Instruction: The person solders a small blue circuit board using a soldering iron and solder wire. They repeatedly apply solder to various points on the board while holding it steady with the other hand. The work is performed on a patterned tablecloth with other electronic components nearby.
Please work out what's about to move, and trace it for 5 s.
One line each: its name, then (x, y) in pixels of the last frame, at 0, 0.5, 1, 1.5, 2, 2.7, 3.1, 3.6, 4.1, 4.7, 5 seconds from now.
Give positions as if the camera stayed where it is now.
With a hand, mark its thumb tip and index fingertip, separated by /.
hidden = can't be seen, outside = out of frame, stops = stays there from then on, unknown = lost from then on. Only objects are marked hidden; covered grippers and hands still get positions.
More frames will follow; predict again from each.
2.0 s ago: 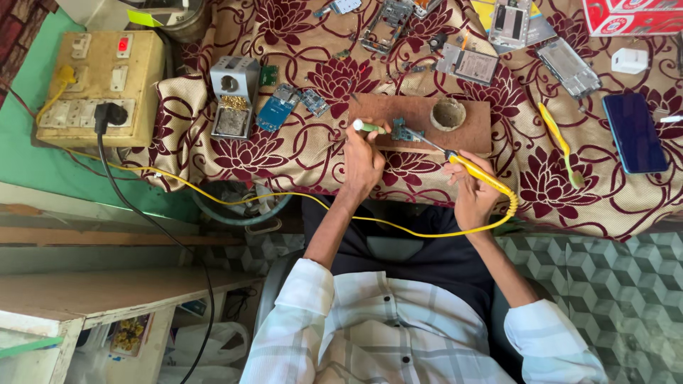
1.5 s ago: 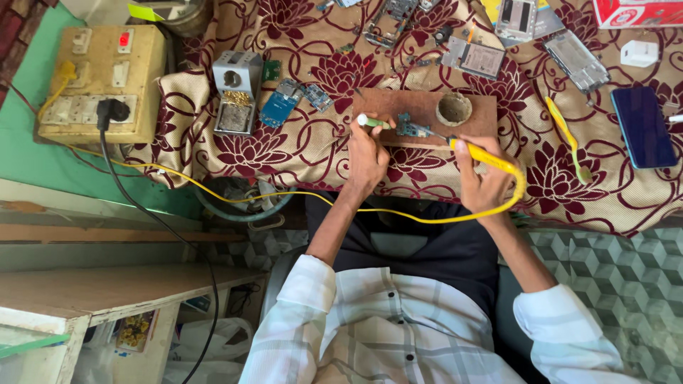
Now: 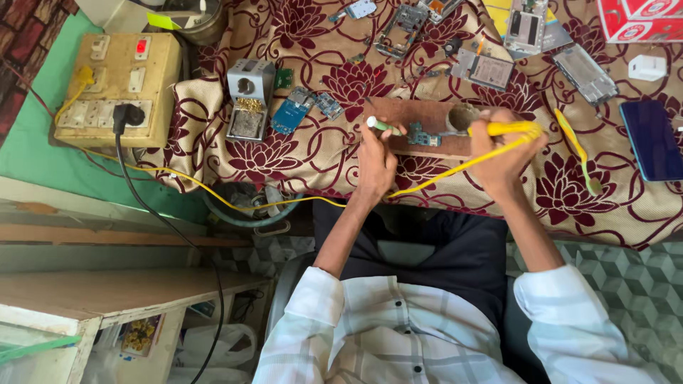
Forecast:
yellow soldering iron: (492, 129) (501, 141) (487, 164) (481, 176) (521, 164) (521, 150) (521, 151) (487, 173) (489, 172) (495, 178) (494, 180)
green screwdriver with white cap: (382, 126) (383, 120) (376, 111) (382, 112) (379, 125) (383, 128) (383, 131) (387, 133) (382, 140) (386, 147) (387, 148)
left hand: (381, 144)/(382, 120) (381, 137)/(381, 117) (373, 128)/(373, 106) (382, 122)/(387, 105) (376, 139)/(381, 122) (381, 137)/(386, 125) (378, 143)/(383, 128) (383, 152)/(385, 128) (382, 156)/(383, 134) (381, 162)/(385, 139) (381, 160)/(386, 140)
right hand: (480, 117)/(482, 129) (494, 127)/(496, 149) (482, 148)/(480, 160) (476, 165)/(473, 168) (523, 161)/(519, 158) (520, 141)/(520, 149) (517, 141)/(519, 145) (479, 175)/(486, 161) (487, 173)/(486, 161) (494, 176)/(490, 168) (494, 176)/(490, 168)

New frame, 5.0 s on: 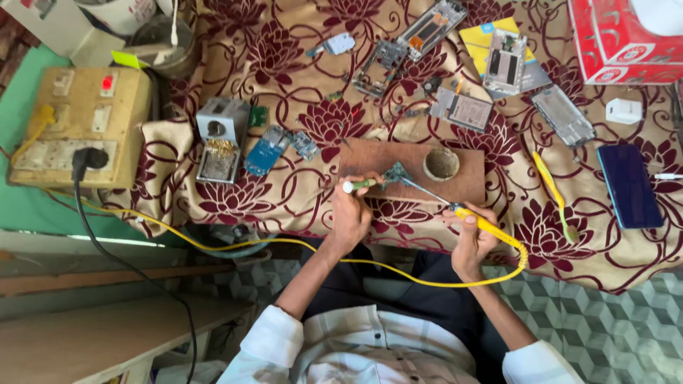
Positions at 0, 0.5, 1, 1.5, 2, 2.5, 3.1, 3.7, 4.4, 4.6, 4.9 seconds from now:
yellow soldering iron: (472, 218) (479, 219) (478, 216) (482, 214) (481, 217) (469, 224) (472, 185) (471, 156) (465, 177) stops
right hand: (472, 215)/(468, 204) (481, 214)/(474, 208) (477, 212)/(473, 212) (484, 211)/(475, 206) (481, 210)/(475, 209) (464, 216)/(466, 221) (460, 174)/(466, 184) (458, 145)/(465, 173) (451, 166)/(456, 179) (448, 167)/(456, 185) (461, 163)/(466, 189)

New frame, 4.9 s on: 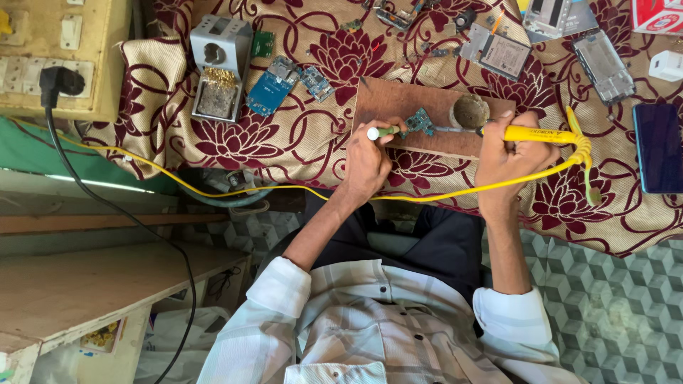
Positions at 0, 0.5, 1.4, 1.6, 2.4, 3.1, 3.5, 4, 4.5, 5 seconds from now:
yellow soldering iron: (509, 132) (511, 174) (527, 154) (539, 156) (507, 160) (503, 168) (506, 165) (506, 170) stops
green screwdriver with white cap: (386, 131) (383, 131) (383, 129) (384, 126) (384, 119) stops
left hand: (375, 145)/(386, 128) (374, 145)/(382, 125) (375, 143)/(382, 124) (375, 138)/(381, 120) (375, 138)/(383, 118) (374, 132)/(381, 117) (376, 126)/(381, 115) (374, 122)/(377, 112) (373, 123)/(380, 110) (372, 133)/(380, 117)
right hand: (503, 113)/(505, 142) (517, 160)/(512, 166) (520, 149)/(522, 140) (535, 149)/(536, 139) (507, 165)/(500, 152) (506, 166)/(495, 155) (510, 165)/(501, 154) (512, 167)/(500, 156) (504, 167)/(494, 158) (504, 169)/(495, 160)

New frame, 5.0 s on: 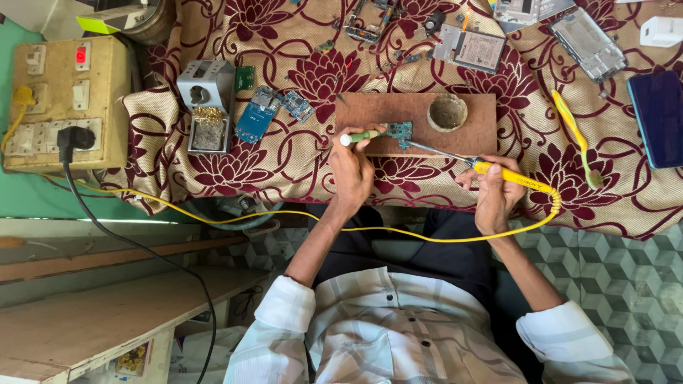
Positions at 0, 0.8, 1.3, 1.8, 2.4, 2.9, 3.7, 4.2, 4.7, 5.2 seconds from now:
yellow soldering iron: (494, 171) (481, 180) (468, 145) (461, 111) (456, 111) (456, 119) (454, 115) (537, 136) (529, 126) (505, 151)
green screwdriver with white cap: (360, 137) (363, 137) (365, 131) (343, 145) (345, 152) (366, 111) (366, 108) (368, 113) (365, 109) (363, 108)
left hand: (356, 150)/(358, 135) (360, 152)/(362, 132) (362, 142)/(362, 127) (342, 145)/(343, 136) (344, 153)/(347, 138) (366, 112)/(373, 106) (365, 126)/(370, 105) (367, 125)/(370, 109) (364, 122)/(367, 108) (361, 120)/(365, 107)
right hand: (495, 168)/(486, 160) (472, 170)/(475, 170) (453, 136)/(467, 147) (439, 109)/(459, 120) (433, 114)/(449, 120) (436, 117)/(455, 127) (434, 112)/(452, 123) (529, 120)/(528, 130) (521, 115)/(517, 131) (506, 147)/(495, 140)

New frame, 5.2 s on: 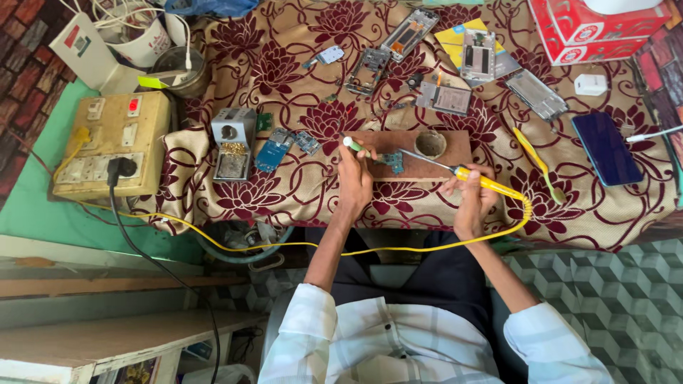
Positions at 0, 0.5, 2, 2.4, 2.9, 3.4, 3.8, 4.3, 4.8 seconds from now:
yellow soldering iron: (474, 178) (481, 176) (477, 177) (477, 175) (469, 167) (446, 157) (447, 148) (443, 160) (519, 163)
right hand: (473, 174)/(465, 170) (485, 171)/(475, 174) (481, 166)/(471, 174) (479, 165)/(472, 173) (465, 155)/(467, 169) (432, 147)/(445, 162) (431, 141)/(445, 157) (429, 150)/(440, 165) (527, 148)/(520, 158)

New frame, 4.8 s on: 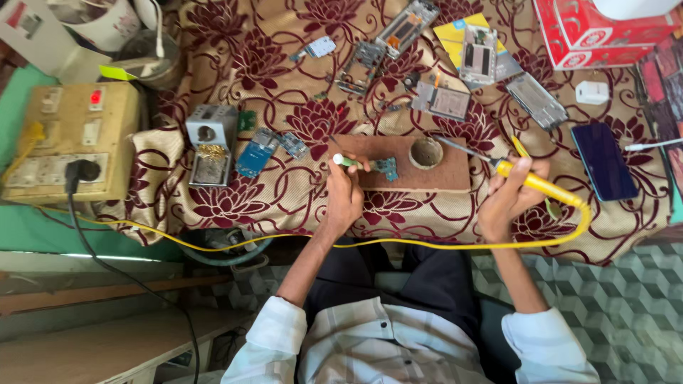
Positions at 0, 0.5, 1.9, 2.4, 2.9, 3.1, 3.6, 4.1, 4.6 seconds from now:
yellow soldering iron: (515, 174) (490, 175) (463, 214) (459, 215) (456, 223) (454, 222) (461, 219) (469, 213) (468, 217)
right hand: (525, 159)/(517, 168) (491, 159)/(489, 172) (460, 207)/(460, 202) (453, 210)/(453, 206) (449, 214)/(449, 208) (445, 216)/(449, 210) (453, 213)/(454, 205) (463, 206)/(462, 202) (464, 210)/(463, 206)

